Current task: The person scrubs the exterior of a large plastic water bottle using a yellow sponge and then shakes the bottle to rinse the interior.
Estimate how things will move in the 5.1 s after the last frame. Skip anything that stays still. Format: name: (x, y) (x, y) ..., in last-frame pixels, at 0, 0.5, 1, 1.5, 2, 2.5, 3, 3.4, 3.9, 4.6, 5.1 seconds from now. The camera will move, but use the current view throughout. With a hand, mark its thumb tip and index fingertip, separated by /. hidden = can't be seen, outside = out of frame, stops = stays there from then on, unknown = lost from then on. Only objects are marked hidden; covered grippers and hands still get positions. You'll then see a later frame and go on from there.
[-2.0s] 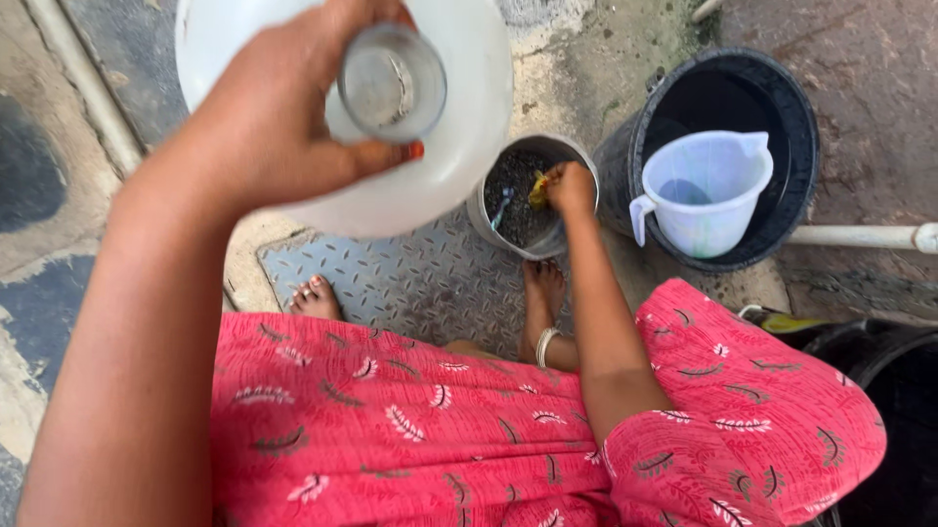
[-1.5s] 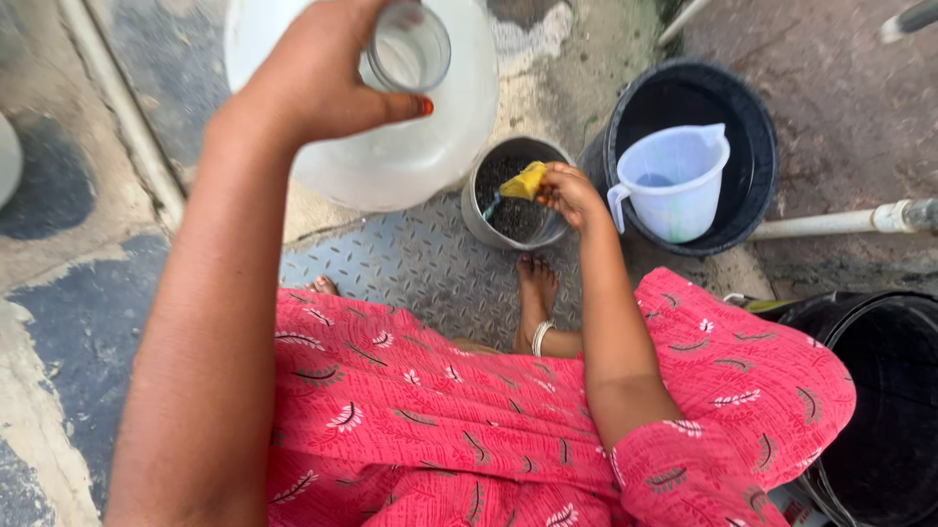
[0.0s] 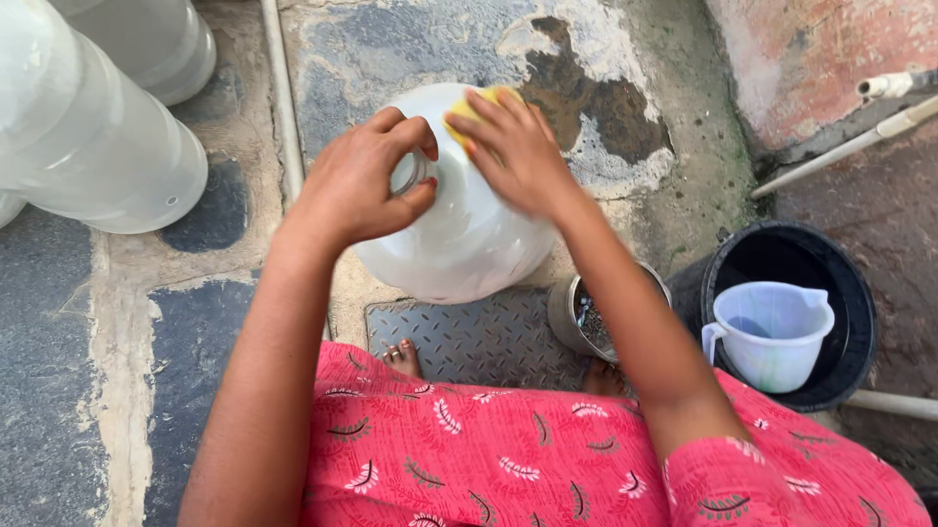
large clear plastic water bottle: (454, 202) (437, 191) (419, 203) (427, 185) (429, 192) (399, 199) (380, 195) (371, 172) stops
yellow sponge: (475, 113) (435, 238) (483, 183) (472, 206) (509, 182) (425, 166) (509, 189) (453, 179) (415, 156) (387, 196) (479, 175)
left hand: (427, 186)/(424, 155) (381, 154)/(366, 144) (346, 166)/(334, 157) (350, 143)/(338, 136) (356, 156)/(345, 143) (295, 161)/(267, 161) (243, 159)/(221, 167) (236, 142)/(209, 150) (229, 140)/(203, 148) (235, 147)/(215, 154) (228, 148)/(212, 150)
right hand: (469, 151)/(450, 118) (429, 276)/(422, 215) (477, 199)/(474, 153) (444, 259)/(472, 185) (499, 217)/(512, 179) (456, 211)/(436, 159) (529, 179)/(511, 181) (455, 217)/(461, 173) (424, 209)/(420, 157) (389, 267)/(391, 193) (481, 194)/(480, 162)

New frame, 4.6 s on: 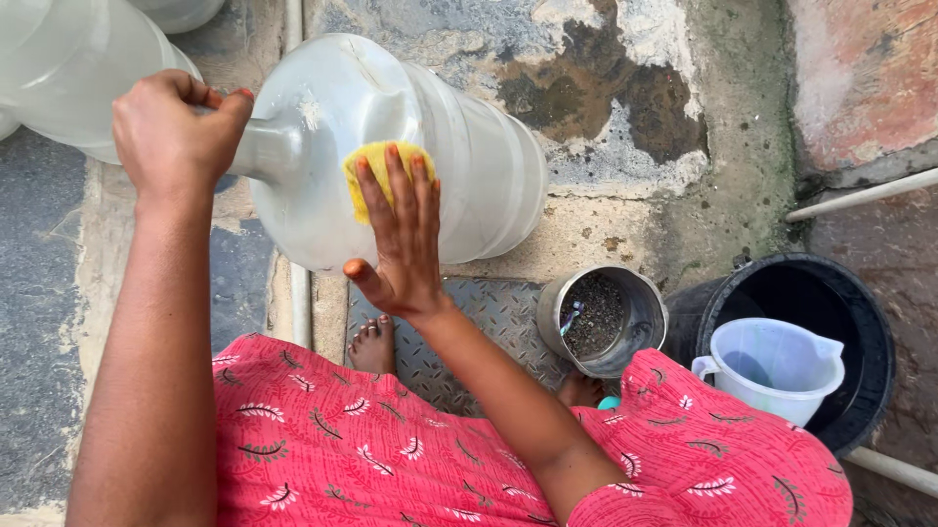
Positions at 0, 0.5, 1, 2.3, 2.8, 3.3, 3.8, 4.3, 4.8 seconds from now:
large clear plastic water bottle: (393, 152) (389, 146) (390, 141) (404, 158) (410, 169) (402, 171) (411, 162) (424, 144) (407, 141)
yellow sponge: (387, 179) (505, 161) (544, 180) (465, 145) (451, 133) (400, 232) (432, 214) (466, 143) (547, 152)
left hand: (236, 102)/(215, 107) (227, 103)/(209, 104) (212, 105)/(203, 103) (238, 112)/(221, 103) (327, 115)/(301, 103) (320, 113)/(291, 102) (309, 105)/(282, 96) (279, 99)/(266, 90) (237, 94)/(226, 88)
right hand: (377, 257)/(394, 174) (501, 183)/(510, 144) (539, 184)/(546, 171) (461, 194)/(471, 140) (417, 179)/(433, 123) (367, 310)/(368, 239) (409, 280)/(425, 214) (462, 233)/(466, 146) (555, 158)/(541, 132)

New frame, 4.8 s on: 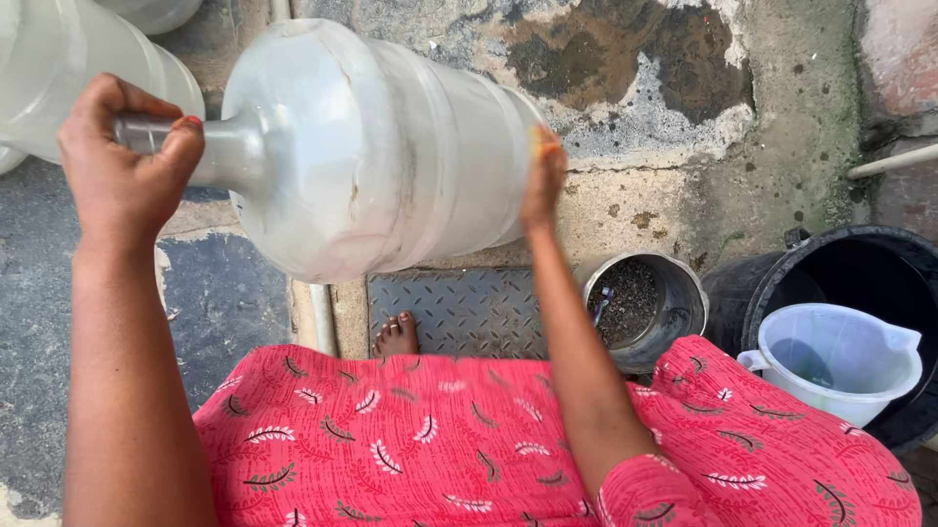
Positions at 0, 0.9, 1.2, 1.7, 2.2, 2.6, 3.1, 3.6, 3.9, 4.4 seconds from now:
large clear plastic water bottle: (374, 154) (377, 162) (377, 160) (370, 159) (377, 154) (380, 145) (372, 156) (363, 176) (370, 177) (355, 205)
yellow sponge: (539, 142) (561, 177) (484, 136) (545, 162) (482, 178) (383, 169) (557, 158) (535, 157) (369, 225) (390, 130)
left hand: (177, 129)/(164, 124) (157, 124)/(141, 127) (164, 122)/(141, 128) (161, 133)/(140, 128) (163, 121)/(154, 118) (198, 120)/(175, 129) (176, 155)/(158, 157) (198, 154)/(166, 152) (240, 136)/(199, 130) (332, 153)/(292, 138)
right hand: (547, 150)/(533, 120) (599, 164)/(561, 164) (486, 161)/(481, 114) (537, 166)/(545, 139) (437, 246)/(471, 170) (380, 301)/(379, 189) (581, 165)/(562, 150) (550, 159)/(538, 141) (359, 318)/(362, 240) (370, 198)/(379, 138)

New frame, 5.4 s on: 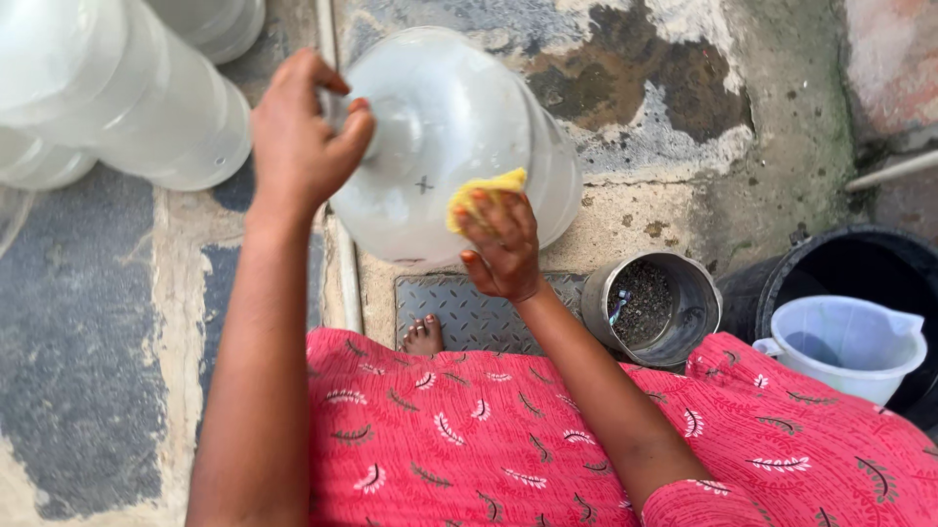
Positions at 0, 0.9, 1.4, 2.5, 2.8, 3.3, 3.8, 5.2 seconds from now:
large clear plastic water bottle: (451, 149) (396, 142) (386, 121) (411, 149) (422, 144) (426, 160) (417, 150) (407, 132)
yellow sponge: (484, 198) (558, 141) (483, 122) (498, 153) (530, 152) (483, 145) (505, 138) (502, 139)
left hand: (351, 107)/(331, 91) (216, 99)/(211, 94) (189, 104)/(183, 87) (233, 99)/(206, 90) (275, 100)/(237, 78) (309, 107)/(271, 94) (308, 107)/(268, 93) (247, 87)/(221, 74)
right hand: (473, 243)/(472, 199) (554, 141)/(549, 119) (452, 188)/(480, 121) (485, 182)/(503, 146) (528, 178)/(535, 135) (469, 182)/(476, 107) (502, 176)/(518, 120) (479, 183)/(507, 131)

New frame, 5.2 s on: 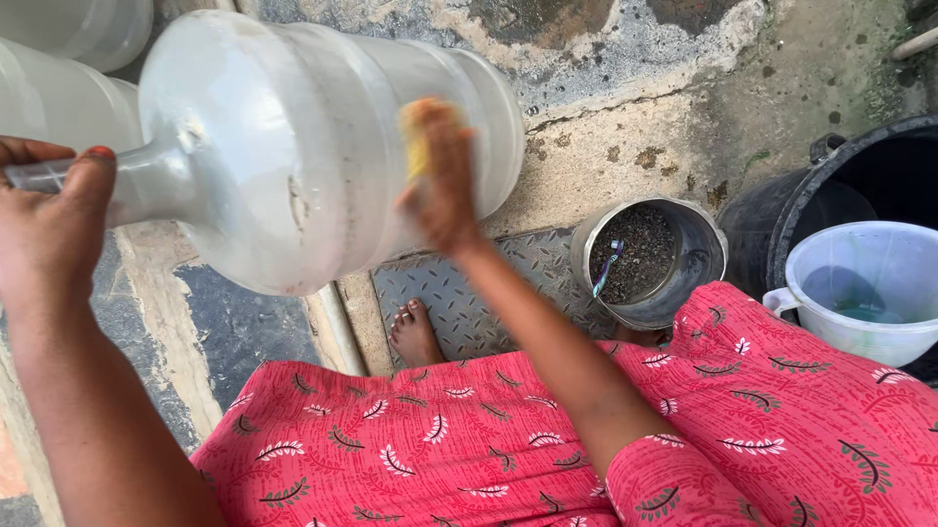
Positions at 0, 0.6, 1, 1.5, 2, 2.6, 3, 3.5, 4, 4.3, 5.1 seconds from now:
large clear plastic water bottle: (319, 146) (335, 163) (354, 170) (367, 190) (374, 222) (366, 235) (372, 208) (354, 177) (363, 177) (337, 179) (337, 149)
yellow sponge: (427, 135) (543, 121) (339, 183) (401, 218) (430, 269) (380, 168) (421, 159) (454, 151) (283, 153) (454, 90) (496, 103)
left hand: (100, 160)/(65, 153) (118, 171)/(73, 178) (156, 162)/(103, 159) (214, 153)/(150, 141) (274, 156)/(183, 131) (289, 179)/(220, 156) (273, 170)/(205, 148) (188, 176)/(140, 159) (168, 193)/(130, 181) (155, 198)/(120, 189) (150, 157)/(117, 164)
right hand: (408, 197)/(434, 120) (563, 115)/(540, 111) (341, 280)/(345, 177) (381, 307)/(406, 213) (371, 331)/(398, 240) (328, 265)/(343, 146) (286, 329)/(266, 240) (437, 198)/(458, 134) (288, 259)/(265, 166) (438, 95)/(449, 78) (469, 114)/(493, 81)

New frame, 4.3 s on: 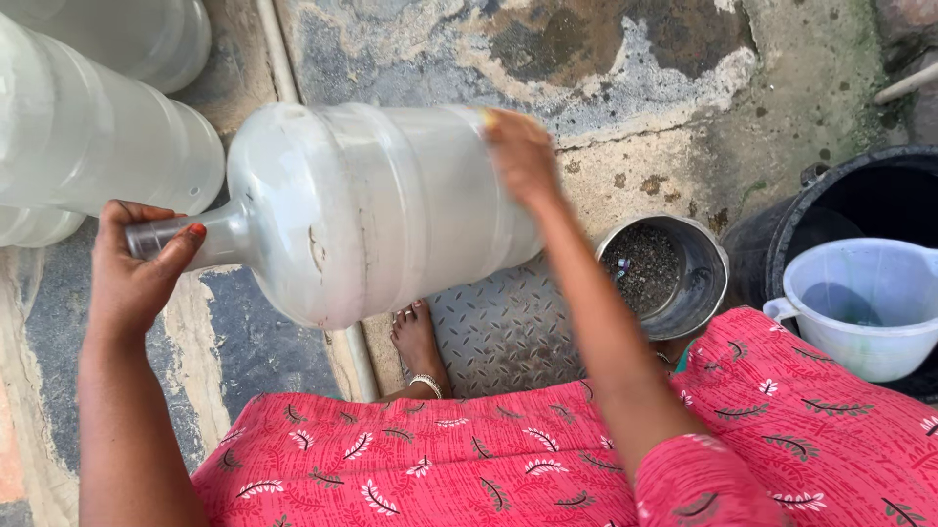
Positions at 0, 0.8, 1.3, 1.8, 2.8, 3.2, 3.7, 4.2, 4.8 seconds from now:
large clear plastic water bottle: (374, 208) (376, 179) (381, 184) (396, 190) (389, 173) (421, 178) (400, 177) (369, 192) (374, 176)
yellow sponge: (491, 122) (530, 134) (562, 174) (390, 162) (515, 139) (468, 197) (477, 141) (537, 142) (442, 147)
left hand: (197, 229)/(164, 220) (197, 189)/(163, 196) (191, 190)/(170, 199) (212, 188)/(177, 193) (234, 162)/(192, 141) (272, 157)/(224, 144) (230, 173)/(187, 167) (192, 191)/(150, 190) (196, 186)/(152, 188)
right hand: (477, 128)/(484, 109) (505, 145)/(525, 112) (599, 138)/(567, 154) (391, 229)/(391, 155) (507, 150)/(509, 125) (457, 237)/(473, 176) (469, 182)/(476, 122) (537, 148)/(539, 123) (425, 204)/(449, 132)

